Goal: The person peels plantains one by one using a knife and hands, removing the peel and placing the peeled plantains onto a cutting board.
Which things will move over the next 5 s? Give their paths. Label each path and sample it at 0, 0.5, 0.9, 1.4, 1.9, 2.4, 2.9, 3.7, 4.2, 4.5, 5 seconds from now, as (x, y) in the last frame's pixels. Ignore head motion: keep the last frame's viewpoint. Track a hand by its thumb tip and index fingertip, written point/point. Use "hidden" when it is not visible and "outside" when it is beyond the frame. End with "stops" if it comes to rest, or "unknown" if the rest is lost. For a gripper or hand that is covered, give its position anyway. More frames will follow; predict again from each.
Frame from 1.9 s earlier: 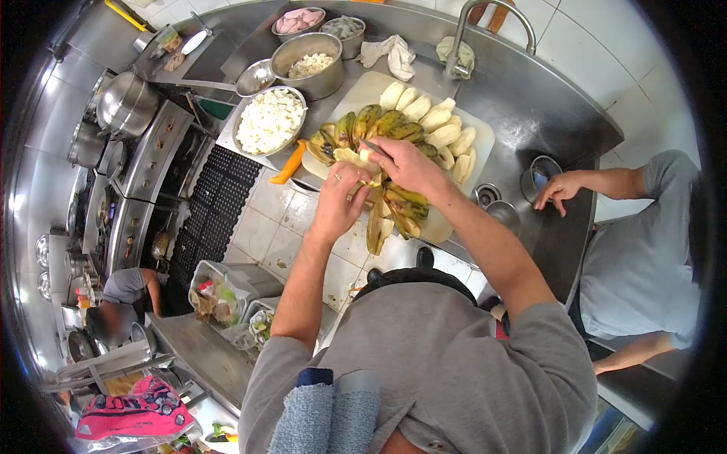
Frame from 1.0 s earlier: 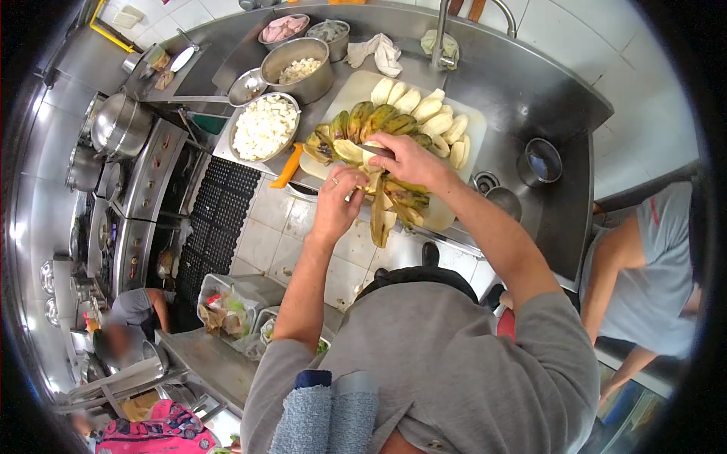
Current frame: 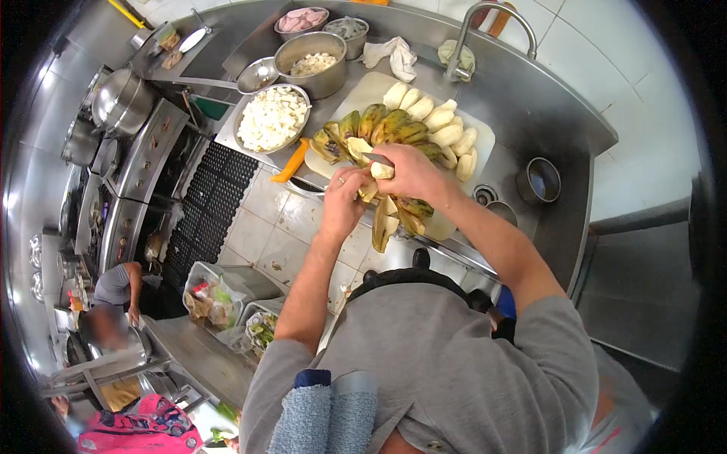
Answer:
white-handled knife: (382, 160) (417, 136) (445, 117) (437, 102) (391, 164) (368, 162) (377, 171) (368, 161) (370, 162) (366, 157) (365, 153)
peeled plantain: (383, 170) (391, 163) (426, 130) (435, 111) (444, 111) stops
left hand: (363, 195)/(365, 183) (359, 199)/(365, 184) (363, 199)/(364, 186) (369, 191)/(362, 177) (385, 196)/(381, 186) (377, 197)/(373, 183) (375, 193)/(374, 181) (370, 176)/(374, 176) (364, 167)/(365, 172) stops
right hand: (378, 180)/(377, 160) (385, 174)/(383, 157) (416, 129)/(418, 115) (425, 109)/(435, 100) (388, 173)/(386, 167) (384, 166)/(380, 161) (385, 176)/(381, 168) (375, 174)/(380, 161) stops

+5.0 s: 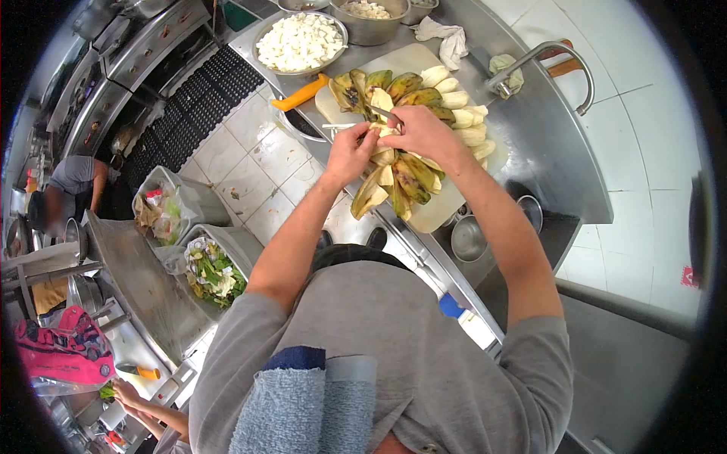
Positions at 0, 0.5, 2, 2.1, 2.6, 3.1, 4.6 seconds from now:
white-handled knife: (387, 116) (395, 125) (459, 154) (458, 160) (439, 149) (441, 148) (441, 164)
left hand: (376, 133)/(376, 133) (375, 131)/(375, 132) (417, 157)/(421, 146) (412, 155)/(416, 143) (412, 164)/(410, 143) (408, 169)/(410, 153) (407, 159)/(404, 144)
right hand: (389, 139)/(396, 126) (397, 141)/(402, 130) (448, 165)/(452, 164) (444, 164)/(450, 165) (426, 157)/(429, 157) (427, 154)/(426, 152) (417, 157)/(413, 152)

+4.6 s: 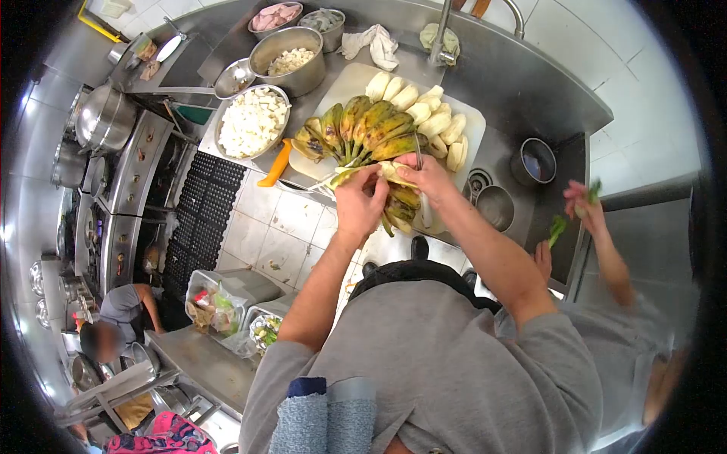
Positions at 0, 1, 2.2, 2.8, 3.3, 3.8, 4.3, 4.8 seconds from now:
white-handled knife: (420, 165) hidden hidden hidden (438, 156) (470, 180) (454, 153) (443, 137)
small peeled plantain piece: hidden hidden (386, 172) (380, 168) (354, 99) (379, 80) hidden hidden
left hand: (385, 179)/(377, 168) (385, 182)/(384, 166) (392, 180)/(382, 171) (381, 176)/(378, 163) (349, 108)/(349, 96) (383, 89)/(376, 75) (378, 155)/(385, 156) (400, 152)/(390, 126)
right hand: (395, 171)/(392, 167) (397, 172)/(395, 166) (395, 175)/(401, 167) (391, 174)/(400, 166) (432, 169)/(437, 150) (455, 179)/(451, 160) (427, 141)/(430, 144) (419, 116)/(416, 134)

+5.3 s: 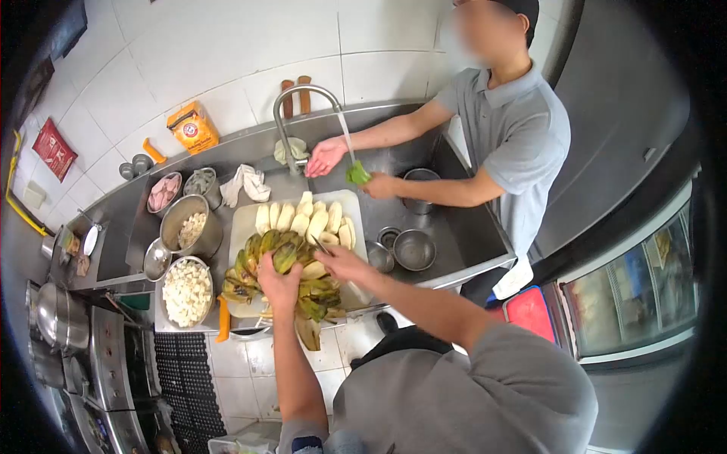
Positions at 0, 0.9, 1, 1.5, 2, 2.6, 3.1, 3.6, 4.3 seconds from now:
white-handled knife: (329, 254) (332, 236) (326, 238) (291, 254) (282, 250) (288, 245) (282, 230) (298, 246) hidden
left hand: (296, 262)/(277, 249) (292, 266)/(276, 255) (297, 261)/(279, 247) (298, 260)/(281, 246) (295, 259)/(279, 244) (296, 260)/(278, 248) (291, 259)/(267, 245) (293, 268)/(272, 248) (317, 264)/(302, 250)
right hand: (308, 252)/(318, 260) (319, 240)/(328, 252) (315, 225)/(313, 229) (301, 261)/(295, 242) (289, 253)/(285, 238) (287, 253)/(282, 248) (275, 242)/(277, 242) (283, 235)/(284, 246) (208, 341)/(215, 336)

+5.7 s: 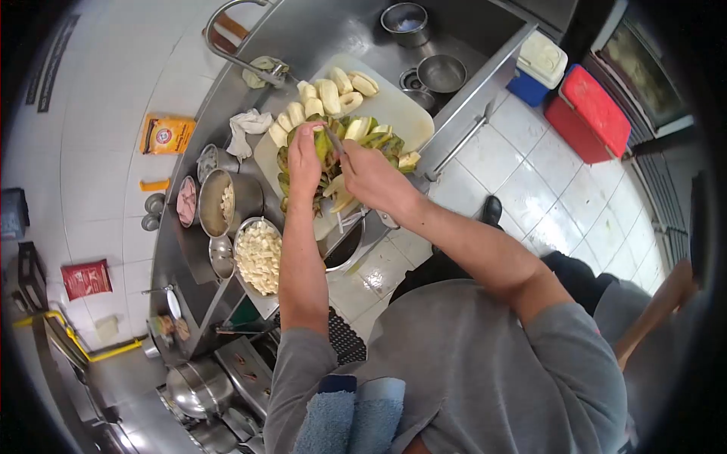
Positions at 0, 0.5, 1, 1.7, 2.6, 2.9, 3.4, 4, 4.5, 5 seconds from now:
white-handled knife: (338, 148) (337, 149) (335, 149) (336, 160) (338, 177) (358, 182) (346, 144) (331, 126) (319, 128) (315, 129)
bunch of green plantains: (321, 168) (320, 170) (321, 169) (320, 172) (322, 171) (323, 168) (295, 169) (291, 173) (292, 171) (308, 170)
left hand: (304, 128)/(322, 128) (303, 128)/(322, 127) (305, 127)/(324, 128) (304, 125)/(325, 126) (305, 124)/(325, 126) (310, 130)/(321, 126) (308, 142)/(312, 134) (302, 144)/(309, 132) (302, 139)/(308, 128) (299, 140)/(303, 130)
right hand: (345, 155)/(343, 157) (340, 163)/(346, 163) (341, 168)/(345, 166) (344, 185)/(346, 176) (352, 200)/(352, 193) (363, 201)/(364, 200) (315, 136)/(326, 143) (328, 148)/(323, 134) (317, 152)/(317, 133) (315, 154)/(311, 137)

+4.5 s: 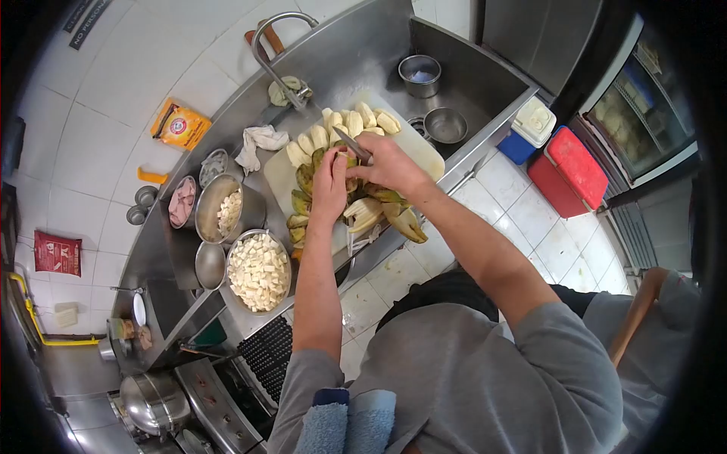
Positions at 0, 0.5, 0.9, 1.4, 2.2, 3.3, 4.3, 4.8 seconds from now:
white-handled knife: (357, 149) (350, 150) (353, 155) (360, 152) (370, 149) hidden (341, 161) (344, 157)
bunch of green plantains: (315, 187) (332, 190) (329, 196) (333, 195) (323, 187) (337, 171) (307, 199) (309, 199)
left hand: (340, 155)/(343, 148) (334, 157)/(335, 150) (334, 155)/(338, 149) (332, 158)/(335, 151) (357, 157)/(344, 157) (340, 182)/(318, 171) (324, 173)/(309, 155) (329, 191)/(319, 176)
right hand: (350, 171)/(354, 154) (347, 173)/(344, 157) (347, 164)/(351, 147) (358, 167)/(352, 150) (353, 158)/(359, 154) (366, 154)/(373, 145) (332, 170)/(329, 153) (334, 161)/(332, 153)

